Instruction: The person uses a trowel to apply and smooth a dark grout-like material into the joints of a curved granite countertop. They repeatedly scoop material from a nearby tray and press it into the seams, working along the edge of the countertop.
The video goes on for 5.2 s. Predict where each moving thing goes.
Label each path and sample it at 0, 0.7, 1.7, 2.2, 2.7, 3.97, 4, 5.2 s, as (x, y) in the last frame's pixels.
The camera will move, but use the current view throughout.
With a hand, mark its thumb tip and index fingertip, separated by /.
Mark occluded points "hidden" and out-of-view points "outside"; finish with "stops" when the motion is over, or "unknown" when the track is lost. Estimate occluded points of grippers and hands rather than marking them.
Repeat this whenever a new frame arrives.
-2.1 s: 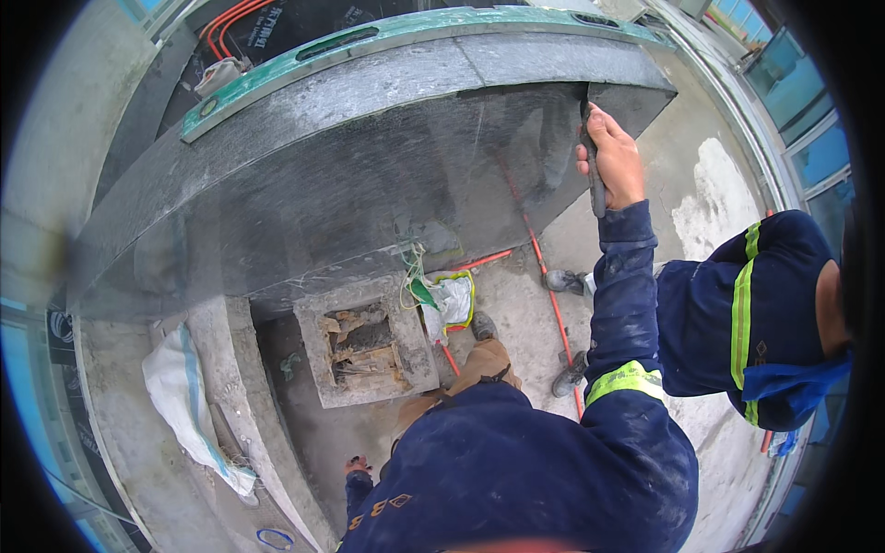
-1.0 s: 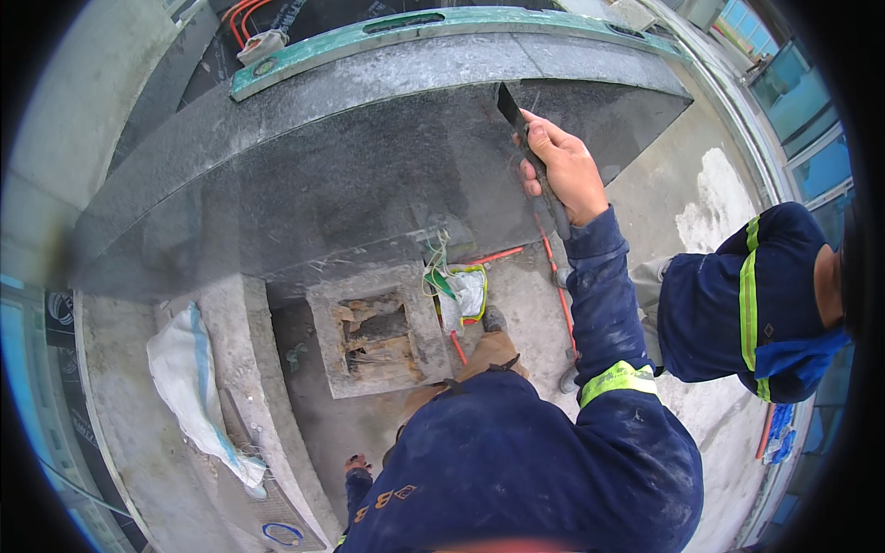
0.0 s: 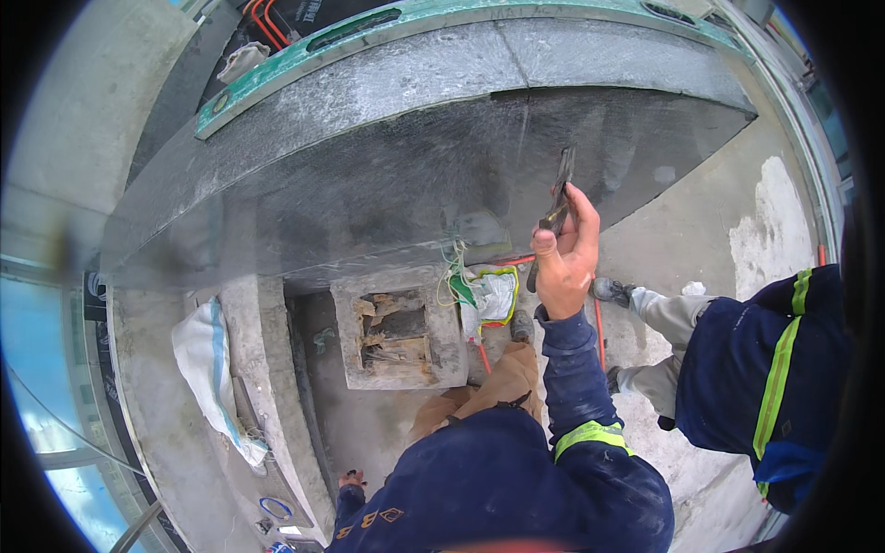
metal putty knife with dark handle: (556, 214) (577, 143) (572, 138) (579, 120) (572, 154) (577, 138) (579, 141) (583, 151)
left hand: (358, 469)/(352, 469) (370, 465)/(364, 465) (375, 469)/(369, 469) (377, 469)/(371, 469) (376, 463)/(370, 463) (379, 461)/(372, 461) (379, 462)/(372, 462) (389, 455)/(383, 456)
right hand: (545, 227)/(566, 188) (577, 157)/(582, 132) (571, 141)/(581, 129) (579, 122)/(593, 117) (574, 158)/(587, 156) (570, 141)/(584, 146) (573, 145)/(588, 150) (573, 149)/(586, 152)

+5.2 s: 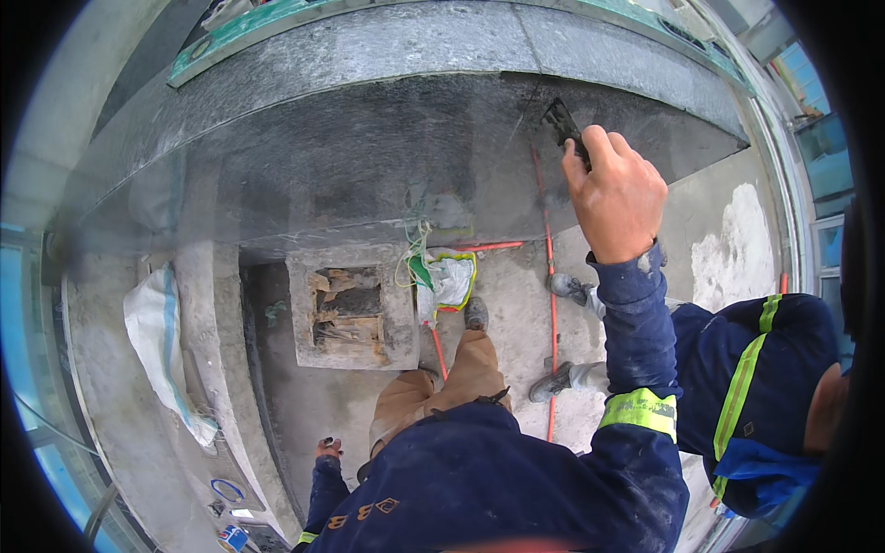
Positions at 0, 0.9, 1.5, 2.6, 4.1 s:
metal putty knife with dark handle: (581, 149) (457, 308) (425, 345) (420, 372) (295, 468)
left hand: (338, 438)/(332, 439) (371, 391)/(366, 388) (385, 464)/(383, 465) (366, 470)/(359, 468) (424, 510)/(418, 508)
right hand: (571, 146)/(584, 151) (569, 423)/(580, 428) (418, 362)/(435, 350) (423, 379)/(419, 369) (299, 474)/(300, 466)

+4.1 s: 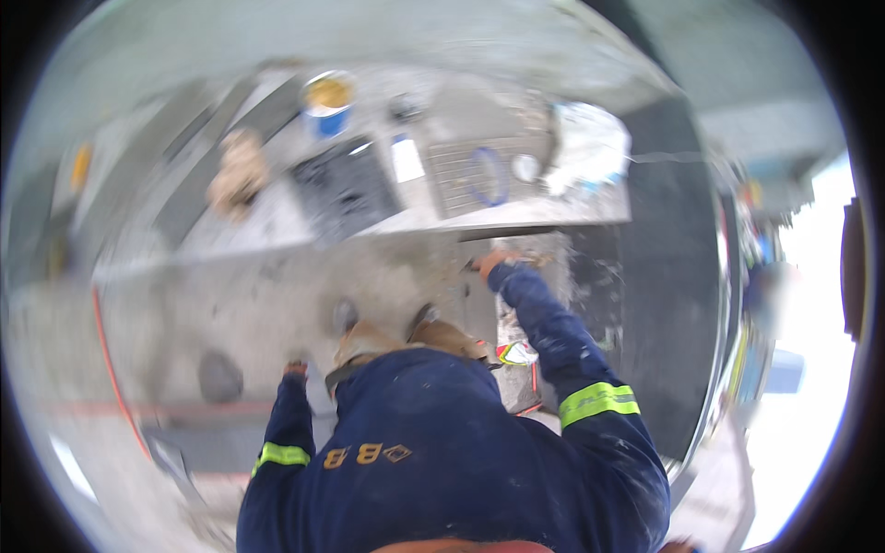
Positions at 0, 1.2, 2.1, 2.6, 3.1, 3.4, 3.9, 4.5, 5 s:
metal putty knife with dark handle: (483, 264) (623, 375) (689, 378) (686, 387) (677, 409) (676, 410) (685, 385) (691, 372) (691, 374)
left hand: (310, 378)/(305, 368) (517, 281)/(514, 273) (489, 262)/(483, 254) (629, 320)/(637, 318) (699, 364)/(705, 359) (700, 360)/(707, 355) (580, 300)/(583, 296) (514, 282)/(513, 273) (503, 277)/(500, 268)
right hand: (480, 270)/(475, 266) (617, 371)/(626, 376) (690, 374)/(689, 380) (688, 383)/(686, 392) (679, 406)/(677, 415) (679, 408)/(677, 417) (682, 378)/(690, 386) (686, 363)/(699, 371) (686, 368)/(698, 374)

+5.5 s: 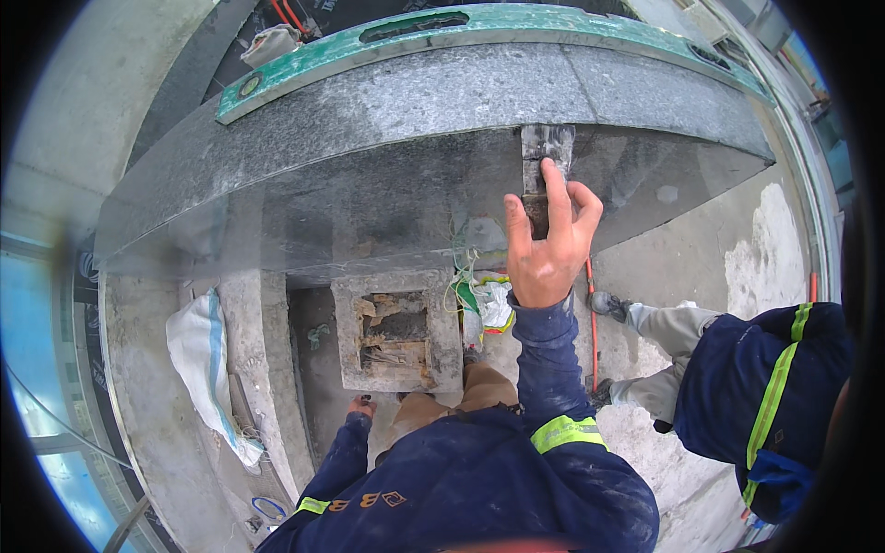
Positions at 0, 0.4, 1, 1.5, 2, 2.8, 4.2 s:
metal putty knife with dark handle: (541, 191) (545, 193) (503, 206) (479, 206) (508, 241) (469, 212) (464, 220)
left hand: (374, 403)/(367, 398) (372, 410)/(366, 406) (376, 411)/(370, 406) (375, 414)/(369, 410) (379, 412)/(374, 408) (347, 414)/(341, 410) (341, 423)/(334, 420)
right hand: (516, 207)/(547, 166) (522, 207)/(552, 168) (481, 210)/(505, 173) (450, 212)/(477, 178) (493, 239)/(517, 203) (470, 177)/(477, 156) (447, 219)/(475, 188)

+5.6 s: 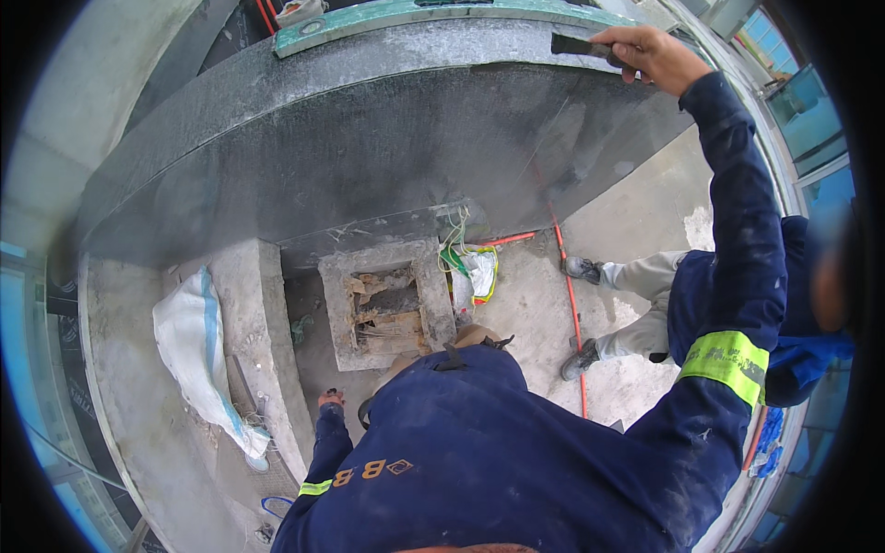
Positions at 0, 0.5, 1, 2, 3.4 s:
metal putty knife with dark handle: (606, 51) (618, 61) (568, 51) (473, 171) (460, 123)
left hand: (340, 394)/(335, 391) (347, 411)/(339, 409) (350, 417)/(343, 415) (311, 423)/(305, 418) (328, 446)/(321, 442)
right hand: (616, 52)/(599, 43) (610, 43)/(599, 43) (557, 35)/(547, 37) (488, 172)/(478, 148) (432, 132)/(463, 98)

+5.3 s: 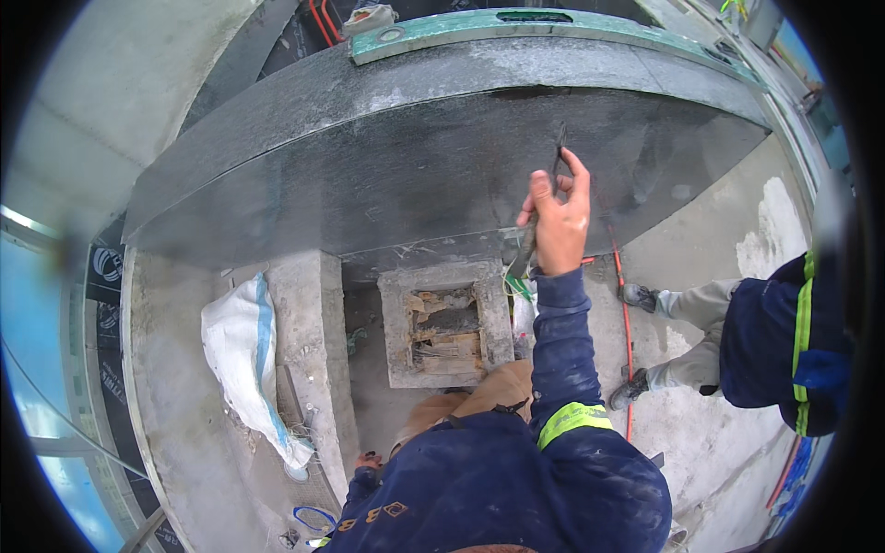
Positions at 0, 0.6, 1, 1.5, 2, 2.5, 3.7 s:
metal putty knife with dark handle: (549, 187) (528, 148) (461, 162) (492, 135) (484, 133) (505, 151) (473, 58)
left hand: (381, 456)/(374, 450) (394, 424)/(388, 422) (392, 432)/(387, 432) (383, 446)/(378, 447) (382, 445)/(379, 445) (381, 448)/(376, 448) (396, 418)/(392, 417)
right hand: (534, 167)/(564, 147) (527, 106)/(533, 107) (443, 139)/(471, 116) (462, 140)/(491, 109) (454, 143)/(485, 112) (478, 150)/(511, 124) (479, 45)/(491, 43)

